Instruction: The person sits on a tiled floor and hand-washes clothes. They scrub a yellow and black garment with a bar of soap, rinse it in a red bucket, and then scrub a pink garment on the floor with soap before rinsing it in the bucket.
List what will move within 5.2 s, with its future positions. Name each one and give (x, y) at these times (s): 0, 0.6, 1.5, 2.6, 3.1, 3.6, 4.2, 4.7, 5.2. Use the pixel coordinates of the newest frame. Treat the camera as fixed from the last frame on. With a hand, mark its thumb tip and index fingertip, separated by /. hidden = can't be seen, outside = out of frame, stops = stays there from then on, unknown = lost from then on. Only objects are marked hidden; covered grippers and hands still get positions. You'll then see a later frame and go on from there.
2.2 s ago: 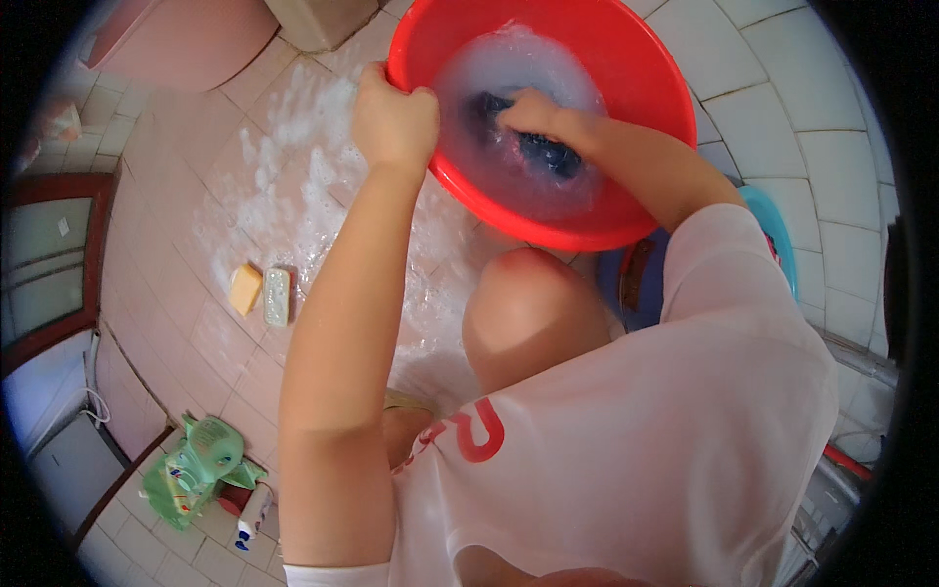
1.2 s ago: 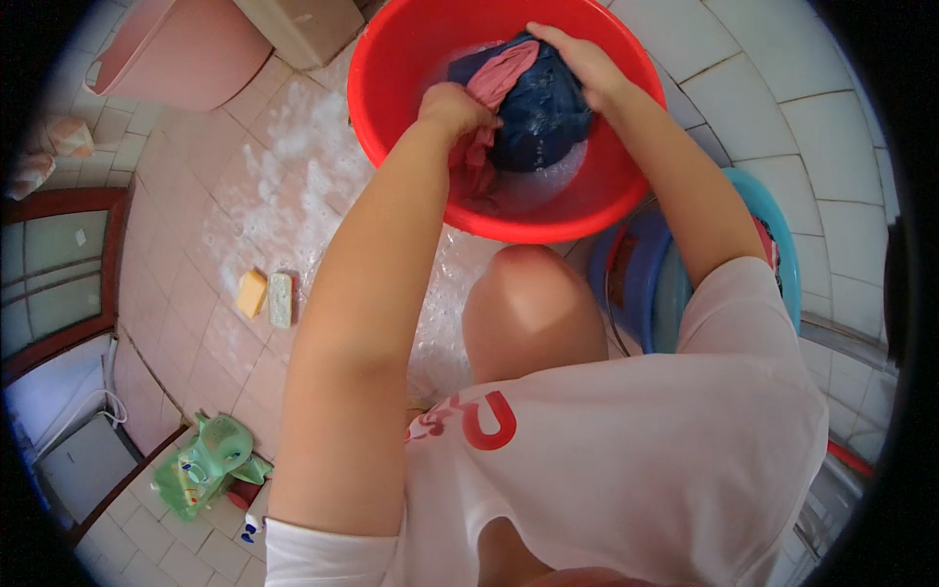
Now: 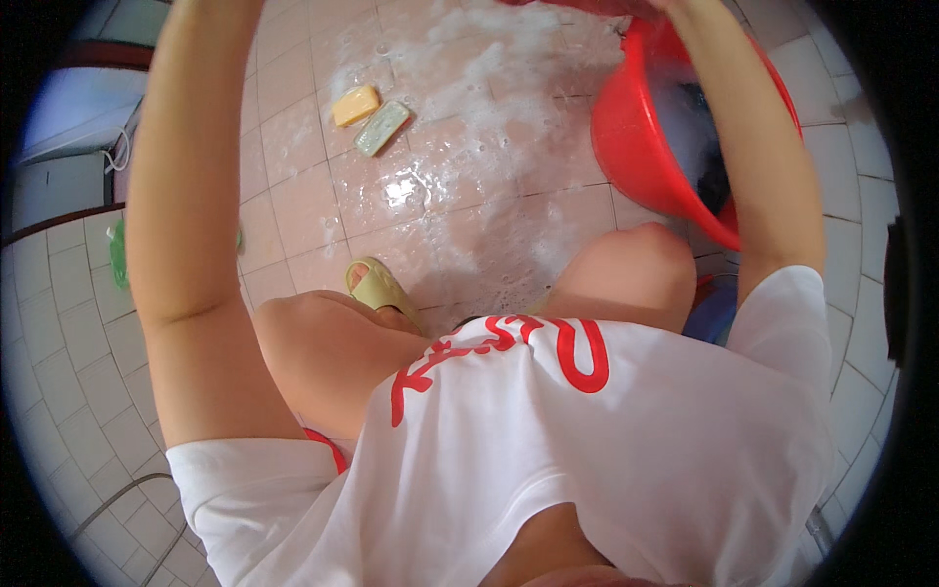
pink T-shirt with blue and yellow print: (587, 4) (424, 141) (376, 156) (339, 134) (344, 132) (276, 160) (335, 193) (434, 185) (419, 186)
right hand: outside (540, 52)/(532, 49) (524, 65)/(542, 68) outside (428, 45)/(444, 39) outside (505, 226)/(501, 227) (513, 186)/(520, 149) (427, 116)/(415, 92)

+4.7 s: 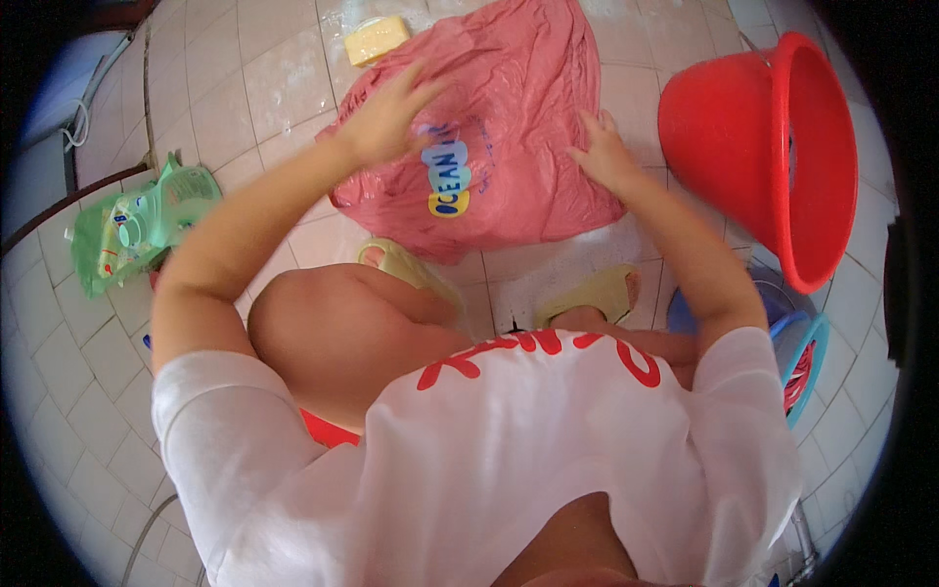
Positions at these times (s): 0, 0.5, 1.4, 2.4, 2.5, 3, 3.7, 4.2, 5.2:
pink T-shirt with blue and yellow print: (484, 139) (461, 137) (469, 161) (455, 158) (453, 160) (441, 139) (449, 136) (429, 126) (446, 131)
yellow bar of soap: (376, 40) (376, 40) (376, 40) (391, 51) (396, 115) (457, 30) (439, 131) (499, 30) (500, 139)
left hand: (440, 113)/(439, 52) (386, 157)/(392, 145) (361, 148)/(360, 148) (362, 154)/(356, 153) (354, 149)/(350, 147) (364, 161)/(344, 136) (351, 195)/(355, 168) (379, 208)/(380, 171) (381, 244)/(380, 239)
right hand: (571, 148)/(582, 107) (473, 51)/(460, 21) (390, 82)/(382, 60) (385, 70)/(374, 28) (393, 131)/(380, 98) (446, 43)/(451, 29) (442, 145)/(447, 139) (487, 45)/(491, 25) (485, 156)/(494, 151)

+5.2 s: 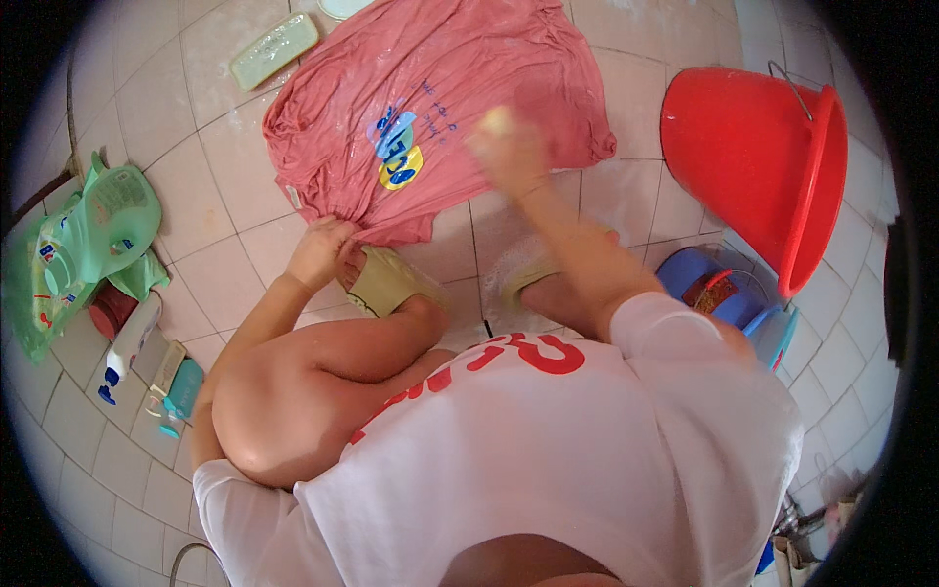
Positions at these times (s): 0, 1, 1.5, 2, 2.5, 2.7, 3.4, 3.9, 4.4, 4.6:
pink T-shirt with blue and yellow print: (433, 110) (442, 105) (440, 113) (428, 104) (430, 107) (431, 108) (430, 107) (417, 109) (407, 112) (405, 118)
yellow bar of soap: (497, 123) (413, 36) outside outside (367, 72) outside (544, 40) (554, 52) outside outside
left hand: (356, 243)/(355, 237) (322, 176)/(306, 149) (314, 193)/(314, 171) (308, 196)/(308, 173) (299, 198)/(299, 179) (301, 190)/(301, 170) (325, 189)/(297, 160) (355, 219)/(323, 156) (338, 202)/(321, 149) (339, 202)/(323, 152)
right hand: (479, 141)/(488, 136) (398, 56)/(399, 53) outside outside (355, 89)/(348, 76) outside (506, 43)/(516, 25) (509, 56)/(512, 28) outside (234, 73)/(190, 84)

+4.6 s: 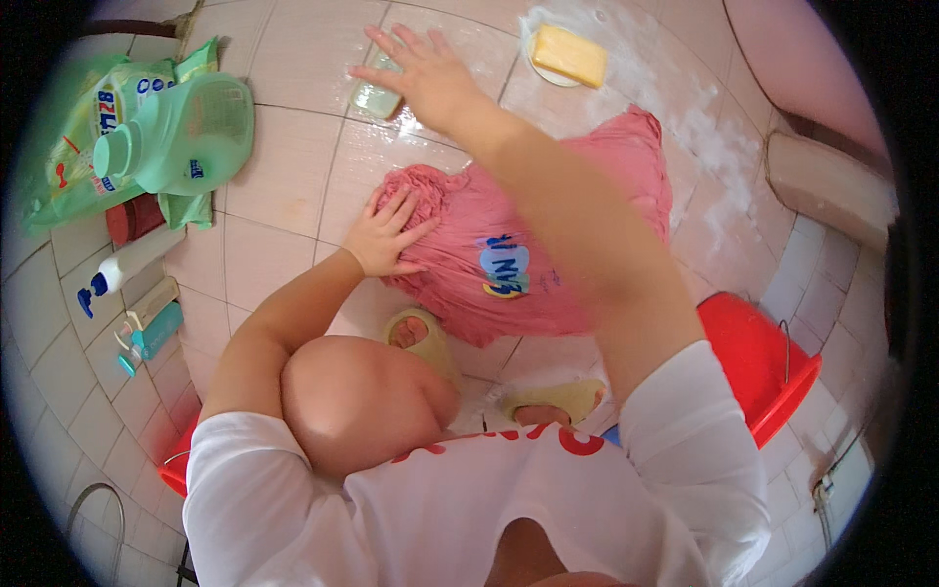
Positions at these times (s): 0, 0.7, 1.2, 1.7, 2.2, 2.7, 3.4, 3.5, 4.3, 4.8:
pink T-shirt with blue and yellow print: (521, 238) (528, 231) (523, 231) (518, 236) (507, 231) (529, 234) (516, 228) (522, 231) (539, 216) (536, 222)
pale green scrub brush: (380, 87) (613, 151) (582, 183) (577, 219) (557, 241) (441, 281) (562, 255) (649, 267) (468, 239) (530, 202)
left hand: (422, 268)/(438, 221) (397, 253)/(395, 225) (370, 270)/(382, 241) (369, 266)/(378, 246) (367, 259)/(361, 248) (391, 271)/(392, 244) (374, 270)/(372, 253) (381, 265)/(381, 248) (380, 289)/(395, 266) (399, 294)/(421, 277)
right hand: (411, 90)/(368, 65) (595, 169)/(603, 150) (554, 197)/(563, 170) (561, 242)/(564, 219) (536, 247)/(546, 231) (458, 273)/(466, 250) (538, 272)/(543, 247) (607, 261)/(623, 240) (478, 255)/(475, 226) (501, 225)/(509, 195)

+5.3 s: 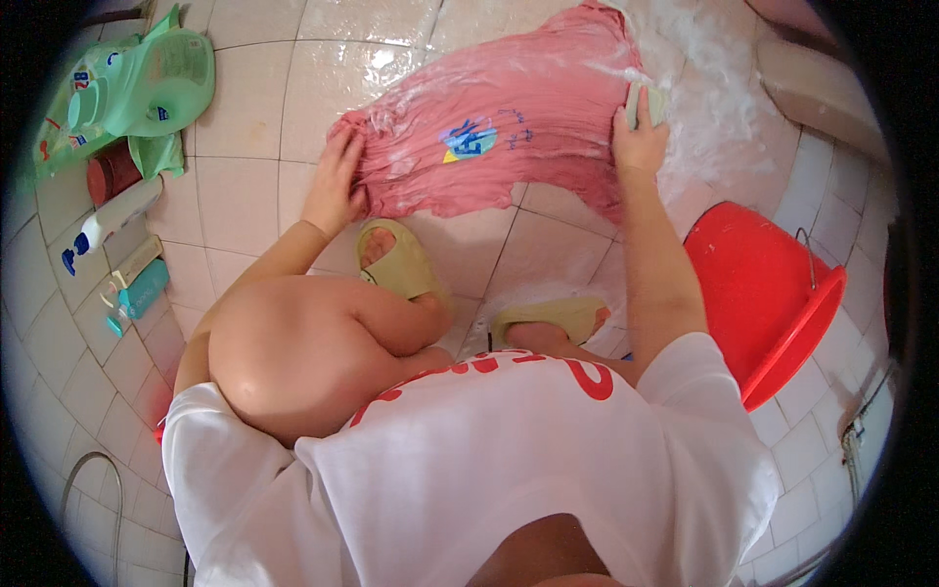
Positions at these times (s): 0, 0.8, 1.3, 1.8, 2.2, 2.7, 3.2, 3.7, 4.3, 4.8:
pink T-shirt with blue and yellow print: (499, 125) (522, 121) (487, 132) (499, 129) (484, 130) (488, 127) (471, 133) (489, 138) stops
pale green scrub brush: (644, 104) (380, 136) (456, 58) (477, 57) (591, 53) (571, 92) (548, 123) (500, 154) (597, 170) (506, 91)
left hand: (358, 185)/(367, 143) (339, 197)/(357, 172) (345, 198)/(332, 185) (351, 192)/(349, 190) (339, 207)/(336, 209) (328, 188)/(327, 191) (311, 200)/(310, 196) (342, 190)/(349, 173) (346, 188)/(354, 175) (341, 197)/(346, 181)
right hand: (619, 108)/(643, 86) (406, 139)/(398, 105) (439, 81)/(463, 50) (447, 87)/(449, 55) (544, 76)/(557, 47) (534, 117)/(532, 91) (516, 160)/(515, 128) (496, 186)/(491, 151) (571, 195)/(580, 165) (509, 116)/(508, 88)

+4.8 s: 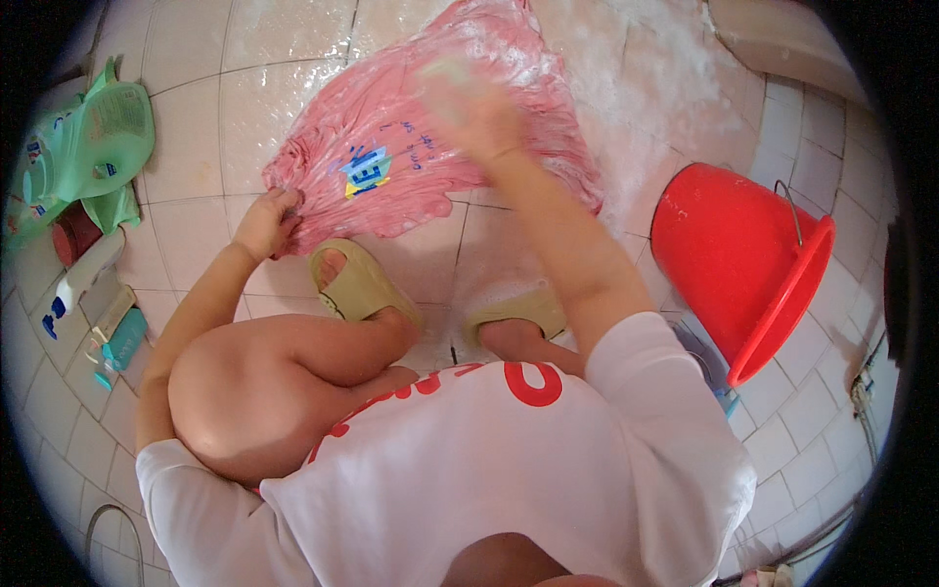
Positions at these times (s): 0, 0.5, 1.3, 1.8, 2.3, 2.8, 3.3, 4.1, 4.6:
pink T-shirt with blue and yellow print: (433, 135) (459, 124) (446, 125) (440, 128) (435, 133) (426, 140) (418, 144) stops
pale green scrub brush: (446, 85) (329, 162) outside (533, 7) (557, 60) (519, 93) (440, 101) (562, 61) (511, 38)
left hand: (295, 219)/(299, 202) (307, 217)/(316, 188) (307, 220)/(309, 200) (307, 219)/(306, 201) (306, 219)/(298, 200) (298, 222)/(283, 207) (262, 187)/(257, 187) (280, 200)/(284, 201) (292, 207)/(299, 206)
right hand: (453, 111)/(447, 81) (354, 167)/(342, 135) (507, 11)/outside (492, 31)/(506, 7) (536, 77)/(546, 52) (503, 113)/(502, 88) (432, 134)/(419, 113) (524, 73)/(542, 48) (470, 67)/(479, 42)

